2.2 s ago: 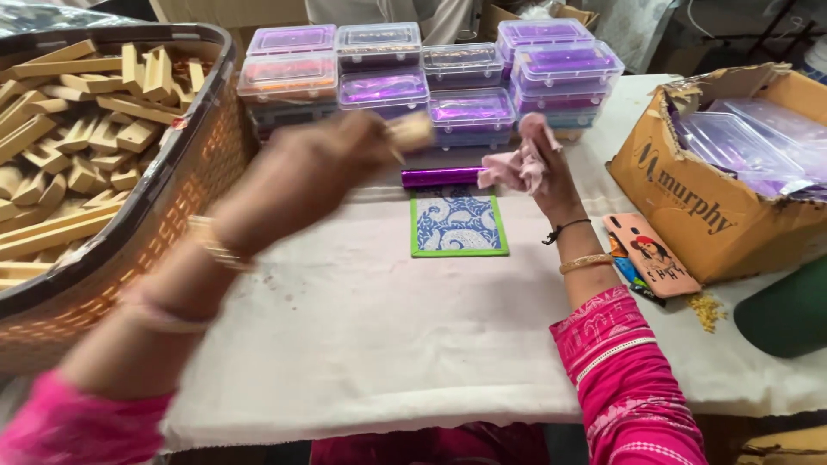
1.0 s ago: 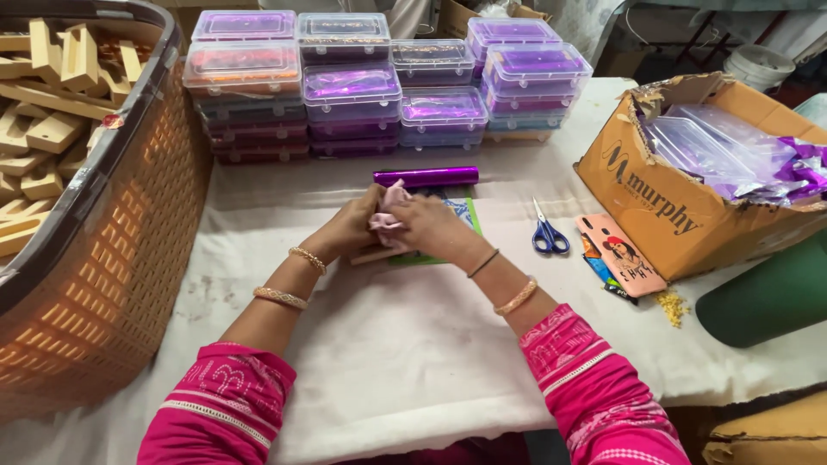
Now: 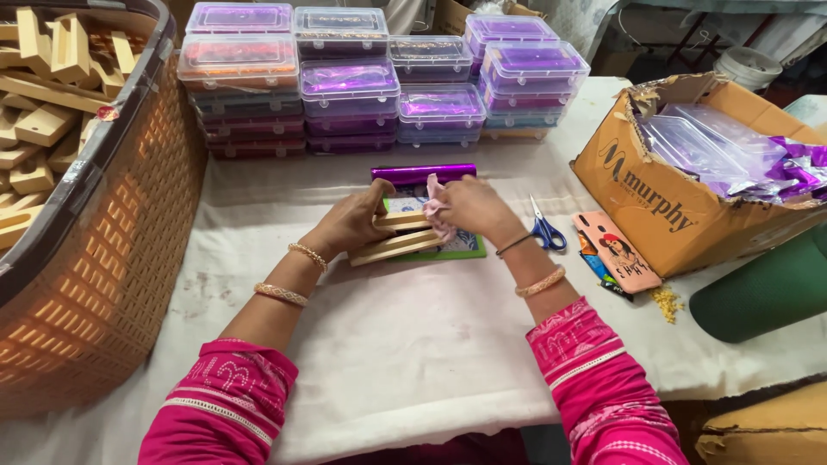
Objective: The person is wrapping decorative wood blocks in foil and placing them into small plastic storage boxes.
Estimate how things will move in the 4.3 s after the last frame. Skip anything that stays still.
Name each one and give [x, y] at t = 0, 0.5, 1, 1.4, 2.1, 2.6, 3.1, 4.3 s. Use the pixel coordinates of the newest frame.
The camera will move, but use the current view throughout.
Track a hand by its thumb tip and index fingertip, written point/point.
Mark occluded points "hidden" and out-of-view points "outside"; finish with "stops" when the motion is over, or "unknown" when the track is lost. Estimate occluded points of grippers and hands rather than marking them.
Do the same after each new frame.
pink cloth: [438, 209] [448, 201] [434, 209] [487, 212] [465, 204] [431, 242] [406, 249] [496, 220]
grooved wooden block: [402, 221] [407, 218] [453, 226] [431, 209] [421, 208] stops
grooved wooden block: [394, 247] [394, 247] [394, 247] [394, 247] [418, 244] [409, 243] hidden [435, 223]
left hand: [394, 235]/[392, 196] [396, 234]/[397, 193] [421, 228]/[421, 203] [406, 219]/[399, 192] [392, 268]/[386, 239] [408, 264]/[399, 222] [406, 258]/[403, 224] [416, 242]/[409, 209]
right hand: [434, 216]/[438, 210] [449, 203]/[454, 200] [434, 217]/[422, 203] [479, 207]/[466, 200] [460, 204]/[457, 181] [443, 247]/[429, 238] [419, 259]/[400, 241] [483, 231]/[468, 220]

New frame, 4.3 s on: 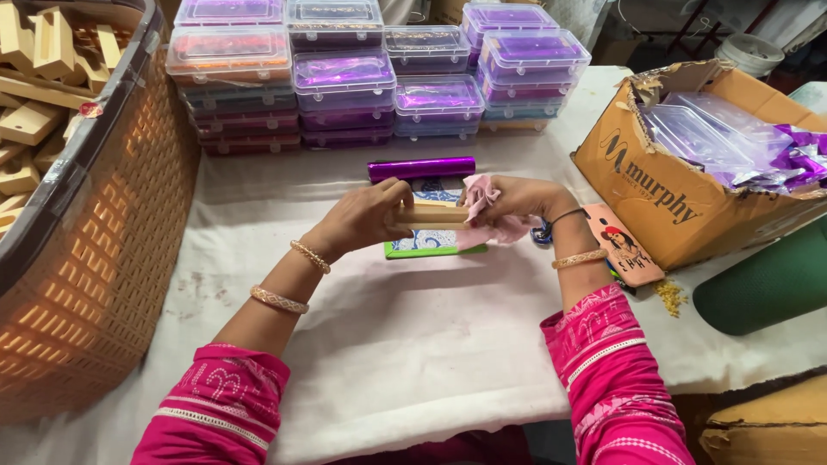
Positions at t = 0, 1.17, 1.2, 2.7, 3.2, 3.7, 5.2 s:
pink cloth: [491, 213] [482, 208] [488, 210] [500, 234] [503, 231] [424, 234] [507, 211]
grooved wooden block: [432, 203] [418, 206] [419, 206] [443, 231] [440, 231] hidden [438, 202]
grooved wooden block: [429, 218] [425, 239] [425, 239] [443, 241] [440, 240] hidden [436, 208]
left hand: [411, 237]/[403, 204] [381, 218]/[383, 198] [382, 219]/[382, 198] [420, 243]/[428, 226] [409, 252]/[408, 234] [412, 248]/[403, 233] [408, 217]/[408, 199]
right hand: [479, 225]/[464, 213] [466, 201]/[461, 198] [471, 202]/[465, 198] [466, 243]/[460, 225] [477, 241]/[475, 223] [432, 255]/[417, 221] [487, 219]/[490, 208]

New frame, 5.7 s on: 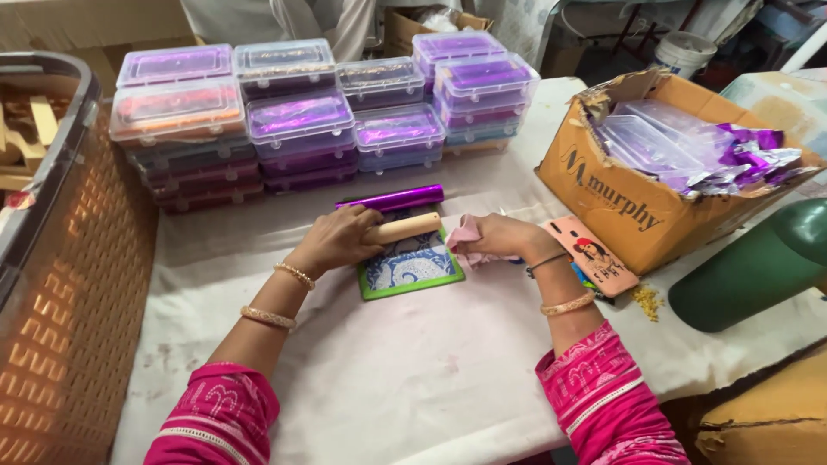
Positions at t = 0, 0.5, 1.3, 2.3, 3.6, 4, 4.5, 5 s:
pink cloth: [470, 240] [424, 216] [143, 257] [177, 257] stops
grooved wooden block: [404, 227] [405, 233] [405, 245] stops
grooved wooden block: [406, 234] [406, 239] [406, 253] stops
purple and silver foil sheet: hidden hidden hidden [751, 164] [730, 150] [730, 144] [716, 160] [669, 129]
left hand: [380, 249]/[377, 222] [417, 251]/[422, 203] [192, 228]/[189, 216] [482, 325]/[465, 319] [490, 325]/[474, 317] stops
right hand: [457, 252]/[471, 245] [431, 202]/[397, 202] [452, 191]/[447, 192] [586, 143]/[586, 144] [730, 146]/[746, 135] [744, 145]/[748, 132] [778, 116]/[787, 103] [732, 68]/[759, 31]

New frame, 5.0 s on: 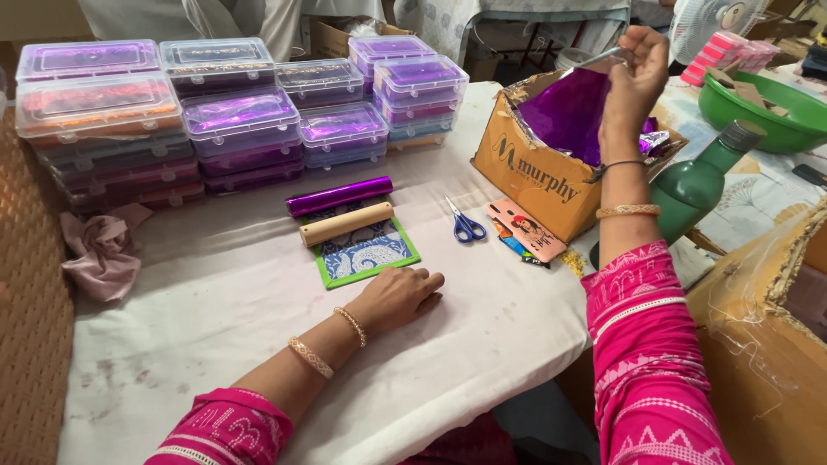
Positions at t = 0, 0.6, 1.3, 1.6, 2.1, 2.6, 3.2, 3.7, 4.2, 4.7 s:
grooved wooden block: [346, 222] [346, 222] [346, 222] [346, 222] [346, 222] [346, 222] [380, 185] [406, 156] [358, 228] [336, 242]
grooved wooden block: [349, 230] [349, 230] [349, 230] [349, 230] [349, 230] [349, 230] [380, 193] [404, 164] [359, 235] [337, 251]
purple and silver foil sheet: [572, 111] [411, 156] [362, 202] [343, 191] [321, 202] [307, 252] [306, 271] [351, 275] [351, 271] [332, 271]
left hand: [440, 296]/[427, 289] [322, 161]/[321, 156] [333, 179]/[308, 175] [307, 161]/[286, 167] [288, 174]/[267, 157] [294, 196]/[289, 162] [293, 205]/[307, 190] [327, 230]/[343, 212] [302, 199]/[318, 202] [305, 218]/[314, 206]
right hand: [614, 62]/[630, 32] [384, 139]/[377, 104] [378, 136]/[364, 110] [426, 115]/[367, 101] [355, 166]/[348, 118] [351, 184]/[337, 170] [354, 228]/[342, 212] [414, 184]/[410, 160] [377, 244]/[365, 222] [355, 263]/[346, 233]

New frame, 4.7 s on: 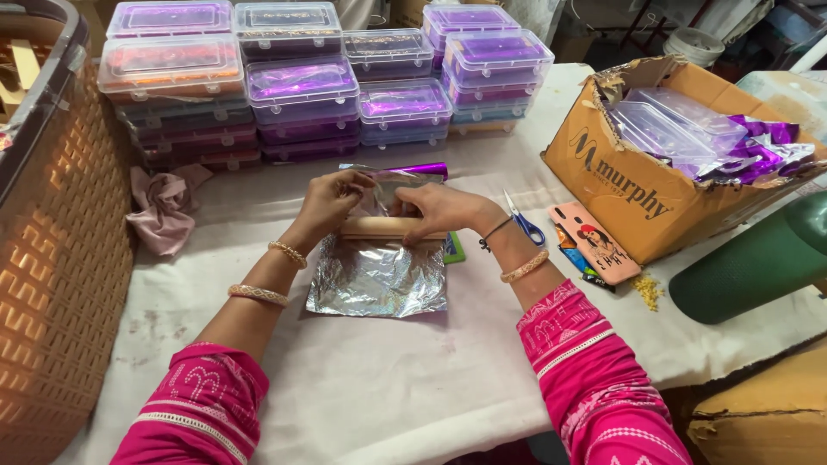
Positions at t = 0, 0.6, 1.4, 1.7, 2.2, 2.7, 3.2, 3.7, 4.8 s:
grooved wooden block: [388, 226] [388, 223] [390, 221] [392, 221] [395, 211] [396, 211] [392, 216] [390, 223] hidden
grooved wooden block: [388, 235] [388, 232] [390, 230] [392, 230] [395, 220] [396, 220] [392, 222] [390, 228] hidden
left hand: [362, 193]/[373, 183] [363, 208]/[361, 190] [354, 238]/[362, 212] [356, 238]/[364, 213] [358, 225]/[365, 207] [357, 222]/[362, 204] [353, 214]/[362, 201] [356, 224]/[359, 186] [372, 225]/[351, 225]
right hand: [405, 247]/[400, 214] [404, 236]/[412, 214] [408, 226]/[420, 212] [430, 196]/[451, 189] [432, 179]/[441, 173] [422, 196]/[417, 181] [421, 220]/[418, 200] [425, 217]/[421, 205] [421, 220]/[425, 204]

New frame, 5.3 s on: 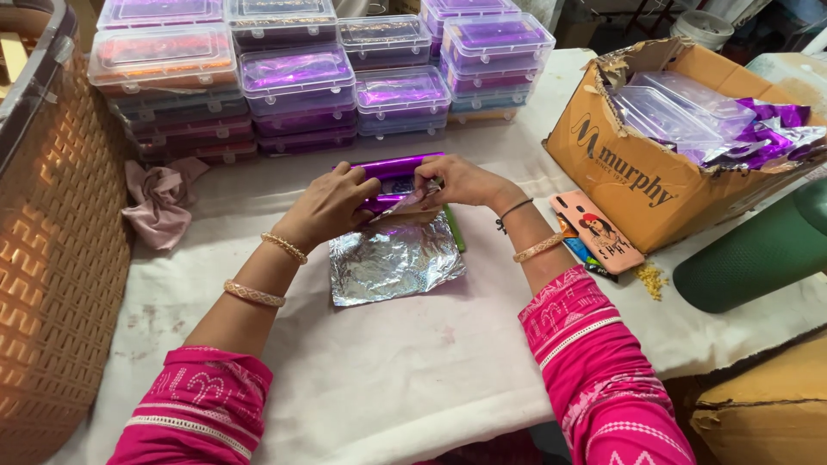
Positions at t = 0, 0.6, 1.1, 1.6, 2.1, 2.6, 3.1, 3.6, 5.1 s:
left hand: [370, 213]/[372, 192] [372, 216]/[370, 193] [378, 212]/[365, 193] [364, 211]/[369, 188] [359, 220]/[368, 191] [348, 227]/[370, 200] [346, 232]/[372, 204] [344, 214]/[368, 185] [356, 222]/[367, 192]
right hand: [425, 210]/[423, 192] [450, 185]/[446, 185] [419, 210]/[413, 183] [422, 210]/[415, 184] [421, 215]/[418, 186] [423, 224]/[421, 190] [427, 224]/[420, 192] [425, 203]/[418, 182] [428, 215]/[421, 185]

